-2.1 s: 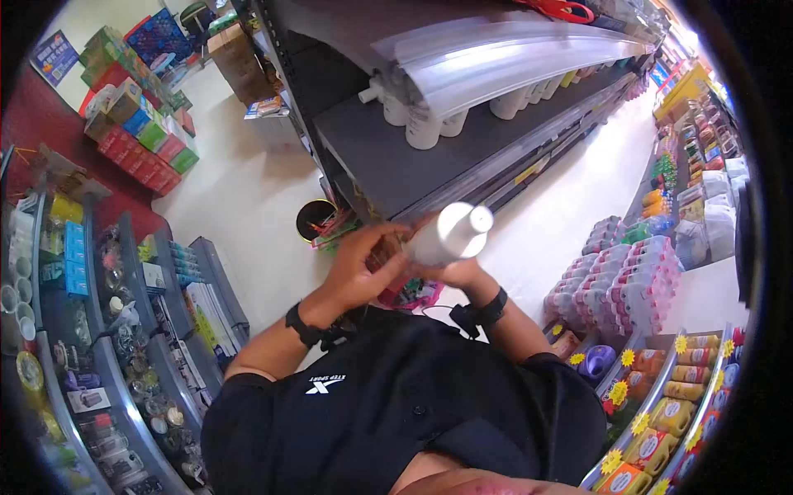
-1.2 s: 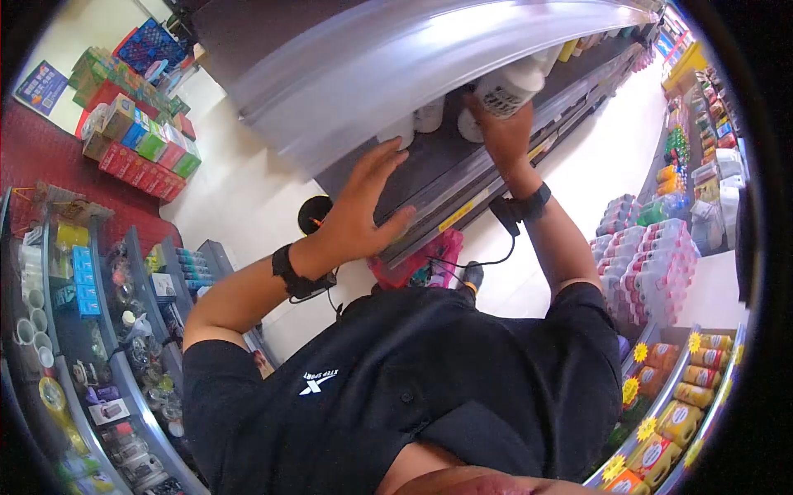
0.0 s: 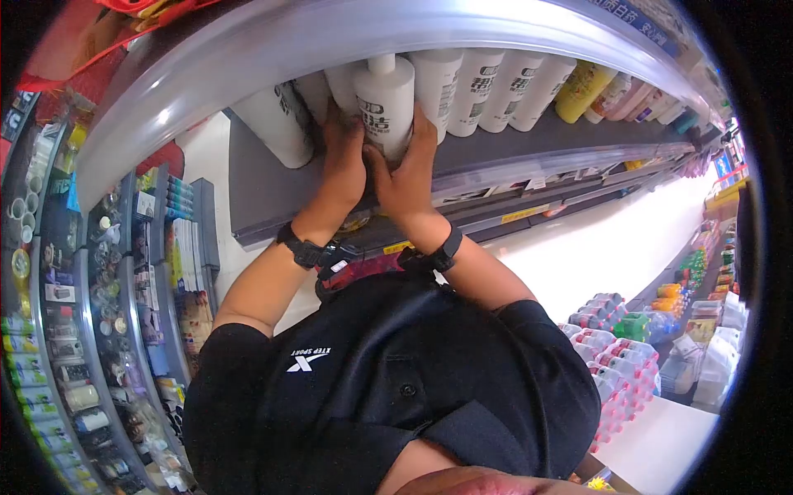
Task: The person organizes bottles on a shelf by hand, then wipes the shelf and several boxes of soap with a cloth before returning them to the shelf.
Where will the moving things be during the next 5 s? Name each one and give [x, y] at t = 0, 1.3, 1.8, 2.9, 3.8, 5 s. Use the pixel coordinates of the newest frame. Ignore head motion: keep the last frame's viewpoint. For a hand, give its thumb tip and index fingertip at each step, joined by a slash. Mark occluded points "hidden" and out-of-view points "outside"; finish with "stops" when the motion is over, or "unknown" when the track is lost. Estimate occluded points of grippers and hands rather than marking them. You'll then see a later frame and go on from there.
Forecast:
white pump bottle: [275, 124] [275, 124] [275, 126] [348, 115] [359, 116] [261, 99]
white pump bottle: [343, 87] [354, 80] [357, 95] hidden hidden hidden
white pump bottle: [277, 116] [277, 116] [277, 116] [277, 116] [277, 116] [280, 142]
left hand: [355, 119]/[343, 102] [335, 96]/[361, 88] [270, 134]/[259, 122] [314, 111]/[304, 85] [312, 98]/[333, 86] [247, 123]/[253, 107]
right hand: [370, 151]/[416, 107] [386, 151]/[394, 125] [357, 155]/[371, 159] [332, 166]/[363, 158] [336, 163]/[364, 167] [231, 124]/[248, 98]

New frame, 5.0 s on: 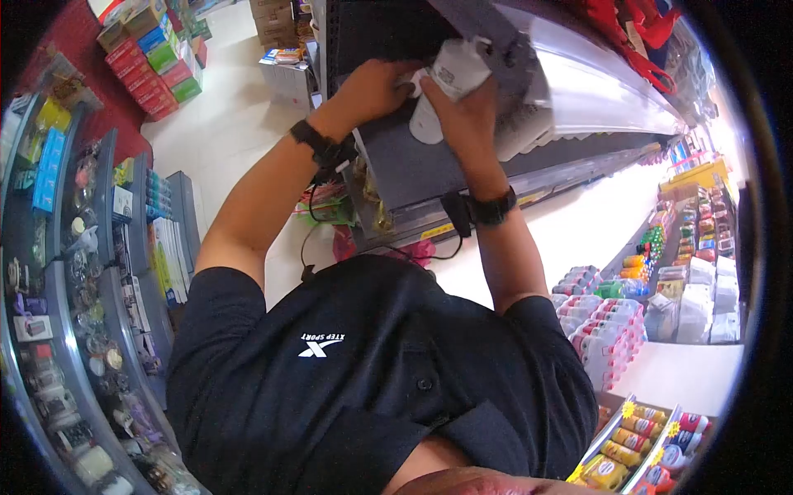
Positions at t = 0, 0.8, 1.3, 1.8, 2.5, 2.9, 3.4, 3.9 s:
white pump bottle: [456, 72] [506, 135] [491, 138] [504, 135] [518, 119] [529, 131] [513, 126] [507, 132]
white pump bottle: [428, 118] [455, 103] [464, 108] [487, 101] stops
left hand: [409, 89]/[414, 73] [482, 80]/[488, 47] [475, 126]/[464, 82] [468, 137]/[491, 95] [484, 127]/[498, 99] [477, 135]/[491, 108] [481, 141]/[496, 118] [485, 128]/[498, 108]
right hand: [422, 84]/[448, 66] [456, 148]/[510, 134] [456, 153]/[510, 142] [462, 147]/[513, 136] [470, 129]/[511, 129] [477, 137]/[525, 142] [473, 138]/[523, 141] [471, 115]/[512, 113]

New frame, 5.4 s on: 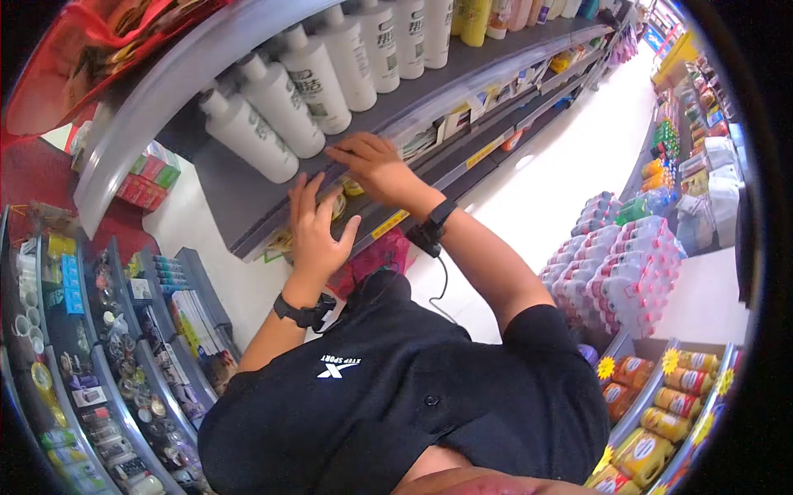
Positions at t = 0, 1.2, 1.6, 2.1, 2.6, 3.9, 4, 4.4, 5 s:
left hand: [355, 218]/[341, 190] [531, 71]/[531, 54] [542, 53]/[538, 41] [500, 72]/[496, 57] [504, 121]/[496, 100] [445, 158]/[424, 145] [448, 152]/[427, 140] [437, 154]/[415, 139] [474, 148]/[453, 149]
right hand: [355, 177]/[334, 152] [527, 58]/[521, 42] [560, 43]/[558, 31] [542, 47]/[540, 41] [539, 51]/[537, 45] [530, 63]/[529, 55] [531, 63]/[530, 54] [547, 74]/[545, 63] [582, 97]/[577, 90]

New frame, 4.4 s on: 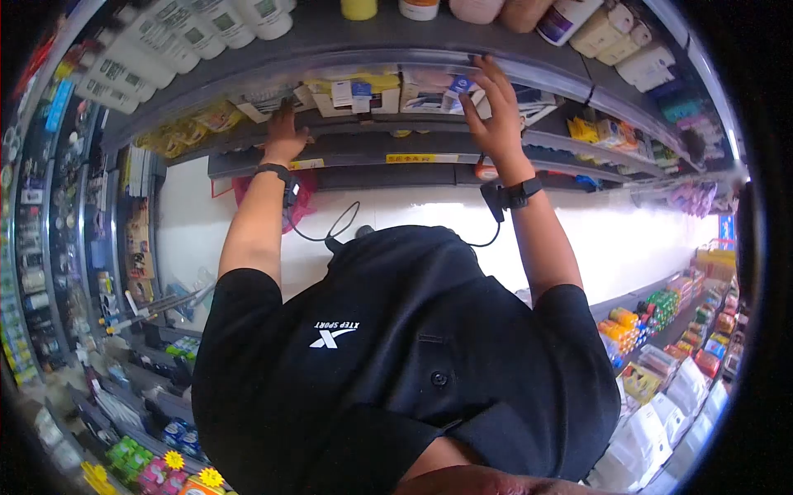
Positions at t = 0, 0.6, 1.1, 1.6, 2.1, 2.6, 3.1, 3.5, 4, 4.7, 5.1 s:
blue-gray cloth: hidden hidden hidden [695, 150] [695, 150] [695, 150] [694, 147] [692, 142] [706, 175] [656, 175] [650, 174]
yellow soap packet: hidden hidden hidden hidden hidden hidden hidden hidden hidden [649, 198] [634, 155]
left hand: [306, 127]/[291, 102] [359, 142]/[335, 130] [552, 171]/[552, 160] [599, 129]/[595, 115] [589, 133]/[581, 112] [571, 115]/[567, 104] [575, 123]/[568, 113] [571, 104]/[563, 95] [571, 98]/[565, 89] [659, 173]/[647, 153] [644, 156]/[643, 141]
right hand: [467, 96]/[470, 77] [560, 177]/[562, 165] [627, 202]/[630, 193] [635, 153]/[643, 143] [635, 156]/[637, 137] [664, 169]/[663, 164] [694, 153]/[703, 142] [693, 143]/[696, 140] [716, 183]/[718, 179] [665, 186]/[668, 165] [661, 183]/[661, 170]

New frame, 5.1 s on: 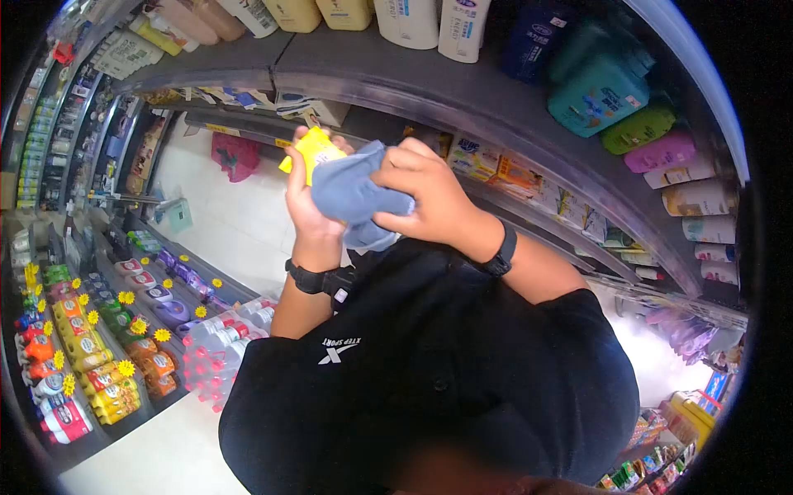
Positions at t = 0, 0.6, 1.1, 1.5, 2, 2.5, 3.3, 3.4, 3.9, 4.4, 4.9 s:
blue-gray cloth: [359, 192] [443, 187] [566, 182] [601, 185] [595, 180] [447, 195] [456, 139] [428, 145] [437, 189] [594, 180] [614, 198]
yellow soap packet: [312, 152] [402, 124] [390, 49] [406, 60] [406, 60] [406, 60] [406, 60] [406, 60] [406, 60] [406, 60] hidden
yellow soap packet: hidden hidden [448, 148] [448, 148] [433, 150] [492, 146] [378, 184] [406, 204] [402, 126] [429, 51] [402, 51]
yellow soap packet: hidden hidden hidden hidden hidden hidden hidden hidden hidden [450, 153] [434, 148]
left hand: [293, 149]/[314, 127] [355, 103]/[388, 59] [371, 35]/[346, 23] [382, 132]/[369, 129] [419, 152]/[423, 134] [440, 199]/[447, 140] [333, 171]/[342, 135] [365, 168]/[357, 131] [400, 125]/[399, 108] [404, 67]/[426, 46] [420, 145]/[416, 134]
right hand: [383, 215]/[378, 187] [467, 212]/[473, 182] [585, 212]/[599, 177] [615, 194]/[632, 189] [610, 193]/[628, 180] [470, 224]/[465, 182] [487, 149]/[485, 125] [464, 163]/[458, 136] [450, 214]/[448, 187] [606, 200]/[629, 174] [631, 200]/[646, 185]

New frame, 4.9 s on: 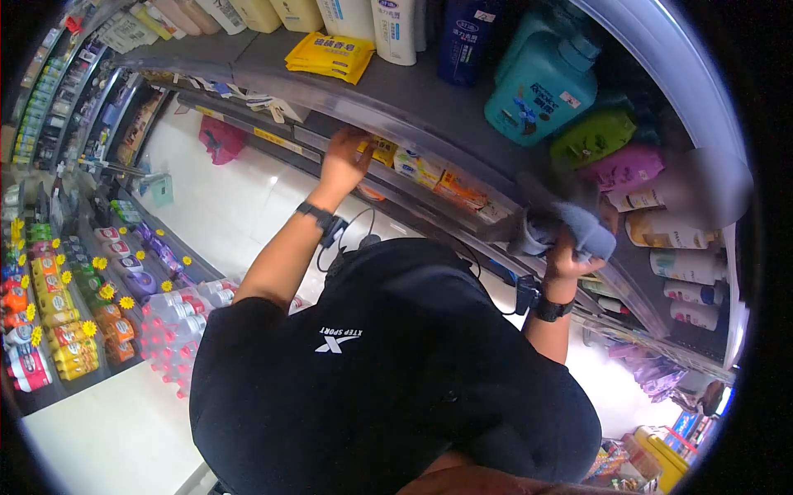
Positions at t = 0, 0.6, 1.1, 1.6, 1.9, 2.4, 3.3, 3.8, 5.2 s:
blue-gray cloth: [560, 217] [550, 212] [349, 187] [369, 133] [346, 151] [395, 163] [562, 231] [609, 260] [600, 246]
yellow soap packet: [378, 150] [364, 135] [316, 151] [306, 120] [306, 145] [291, 137] [324, 60] [324, 60] hidden
white and yellow soap box: [418, 167] [418, 167] [418, 167] [418, 167] [418, 167] [418, 167] [418, 167] [416, 173] [463, 115]
left hand: [366, 146]/[364, 135] [363, 147]/[360, 133] [374, 185]/[363, 123] [294, 145]/[304, 117] [288, 151]/[298, 102] [341, 149]/[299, 102] [354, 142]/[353, 139] [407, 171]/[414, 153] [441, 131]/[473, 84]
right hand: [576, 220]/[598, 205] [552, 219]/[575, 199] [368, 210]/[354, 164] [365, 142]/[382, 109] [345, 148]/[336, 133] [405, 144]/[396, 139] [575, 250]/[585, 239] [603, 258]/[619, 246] [625, 254]/[643, 241]

